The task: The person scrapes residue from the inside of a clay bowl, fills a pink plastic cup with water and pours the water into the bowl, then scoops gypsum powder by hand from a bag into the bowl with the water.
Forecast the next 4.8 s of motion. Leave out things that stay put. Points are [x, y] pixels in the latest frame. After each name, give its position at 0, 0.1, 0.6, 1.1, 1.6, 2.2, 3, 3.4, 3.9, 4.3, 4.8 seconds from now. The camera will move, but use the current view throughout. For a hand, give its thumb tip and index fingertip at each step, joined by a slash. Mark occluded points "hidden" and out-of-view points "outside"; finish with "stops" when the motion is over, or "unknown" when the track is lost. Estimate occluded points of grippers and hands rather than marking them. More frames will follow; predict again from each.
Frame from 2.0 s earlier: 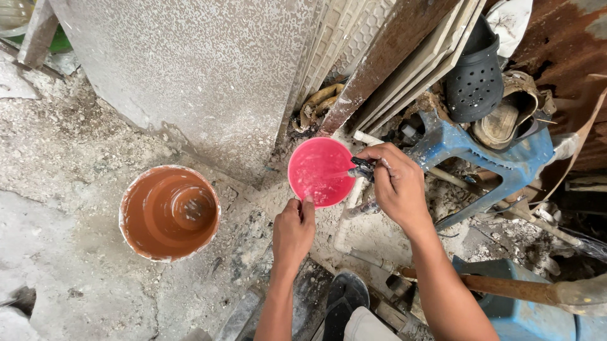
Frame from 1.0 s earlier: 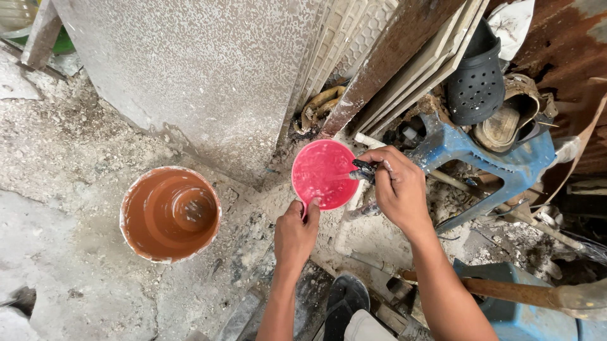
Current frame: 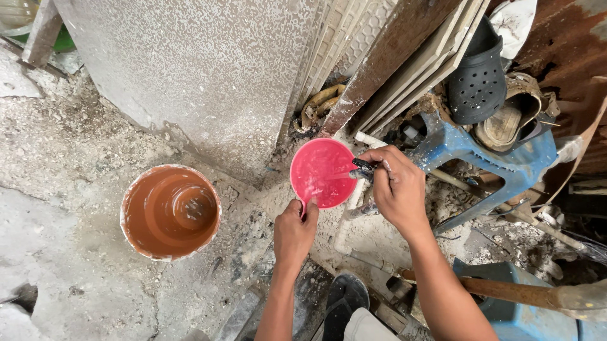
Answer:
pink plastic cup: [323, 173] [323, 173] [323, 173] [324, 174] [325, 173] [328, 172] [271, 174] [186, 213] [145, 260] [126, 275] [126, 262]
black faucet handle: [364, 165] [364, 165] [364, 164] [365, 164] [365, 166] [374, 170] [390, 182] stops
left hand: [312, 202]/[310, 216] [313, 202]/[311, 218] [311, 203]/[311, 217] [311, 202]/[310, 216] [311, 203]/[312, 216] [314, 204]/[315, 213] [265, 206]/[268, 224] [194, 244]/[207, 251] [162, 284]/[166, 297] [148, 294]/[151, 307] [160, 277]/[157, 287]
right hand: [385, 167]/[365, 156] [385, 166]/[366, 157] [384, 165]/[366, 155] [385, 166]/[366, 155] [386, 166]/[366, 157] [385, 177]/[370, 183] [352, 252]/[350, 252] [256, 211]/[250, 212] [223, 227]/[221, 221] [226, 228]/[229, 222] [231, 226]/[232, 220]

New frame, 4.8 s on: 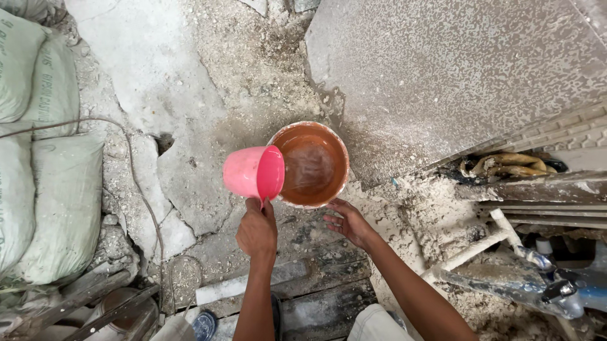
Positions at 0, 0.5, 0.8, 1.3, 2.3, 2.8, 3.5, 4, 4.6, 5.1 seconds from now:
pink plastic cup: [254, 172] [279, 166] [315, 149] [469, 249] [463, 230] [457, 227] [463, 229] stops
black faucet handle: [558, 290] [558, 290] [549, 282] [536, 268] [545, 248] [546, 256] [541, 256] [543, 260] stops
left hand: [267, 200]/[258, 205] [288, 198]/[280, 196] [326, 188]/[318, 182] [439, 264]/[425, 255] [438, 250]/[422, 246] [435, 246]/[416, 245] [432, 244]/[417, 253] [435, 245]/[421, 254] stops
right hand: [332, 203]/[331, 199] [366, 210]/[363, 201] [492, 274]/[489, 250] [518, 261]/[538, 247] [536, 241]/[541, 230] [538, 244]/[538, 236] [540, 247]/[536, 239] [541, 249]/[539, 244] stops

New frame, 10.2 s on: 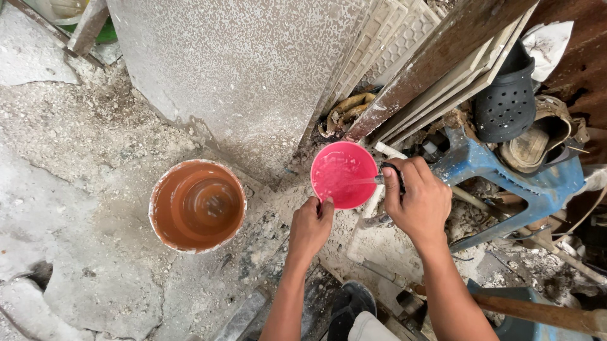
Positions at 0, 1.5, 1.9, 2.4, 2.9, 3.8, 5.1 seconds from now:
right hand: [386, 166]/[392, 168] [409, 173]/[403, 163] [409, 176]/[398, 164] stops

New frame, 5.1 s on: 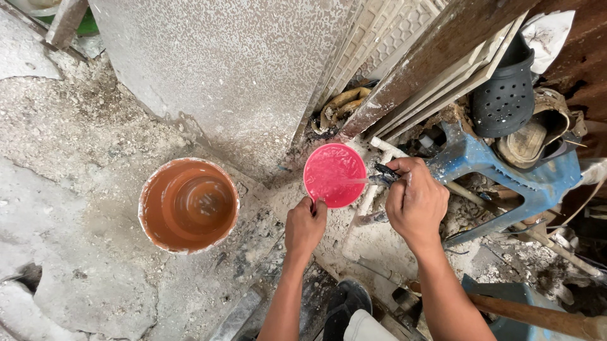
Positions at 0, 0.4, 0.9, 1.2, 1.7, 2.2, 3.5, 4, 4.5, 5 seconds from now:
pink plastic cup: [335, 175] [335, 176] [336, 175] [336, 176] [339, 177] [339, 176] [338, 176] [314, 176] [243, 189] [172, 227]
black faucet handle: [386, 170] [386, 170] [388, 171] [387, 171] [388, 172] [386, 172] [394, 175] [398, 178] [403, 182] [403, 182]
left hand: [320, 202]/[321, 214] [320, 202]/[321, 214] [320, 201]/[321, 214] [320, 203]/[322, 214] [323, 203]/[323, 215] [324, 203]/[324, 216] [323, 202]/[322, 217] [299, 203]/[299, 220] [236, 220]/[240, 236] [182, 257]/[188, 268]
right hand: [405, 179]/[396, 168] [404, 179]/[396, 167] [406, 179]/[397, 168] [407, 180]/[397, 168] [408, 180]/[397, 168] [406, 180]/[393, 168] [415, 190]/[404, 196] [423, 198]/[409, 203] [348, 203]/[341, 220] [246, 204]/[246, 199]

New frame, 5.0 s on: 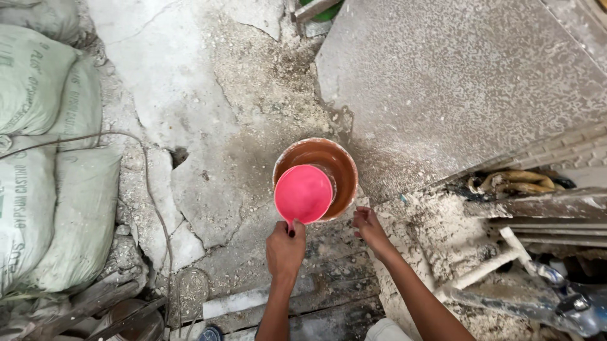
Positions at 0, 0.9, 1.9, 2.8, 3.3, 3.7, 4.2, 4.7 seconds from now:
pink plastic cup: [303, 193] [251, 189] [342, 173] [464, 222] [485, 252] [488, 252] [488, 252] [454, 230]
black faucet handle: [572, 303] hidden hidden [545, 281] [555, 276] [544, 270] [536, 272] hidden
left hand: [298, 220]/[293, 231] [265, 217]/[255, 223] [333, 212]/[335, 198] [421, 248]/[421, 241] [433, 267]/[429, 260] [440, 264]/[435, 259] [447, 260]/[433, 263] [415, 242]/[403, 244]
right hand: [355, 211]/[355, 207] [348, 209]/[344, 206] [403, 234]/[396, 229] [523, 267]/[539, 260] [543, 262]/[550, 260] [566, 284]/[552, 262] [565, 293]/[547, 266] [575, 318]/[547, 305]

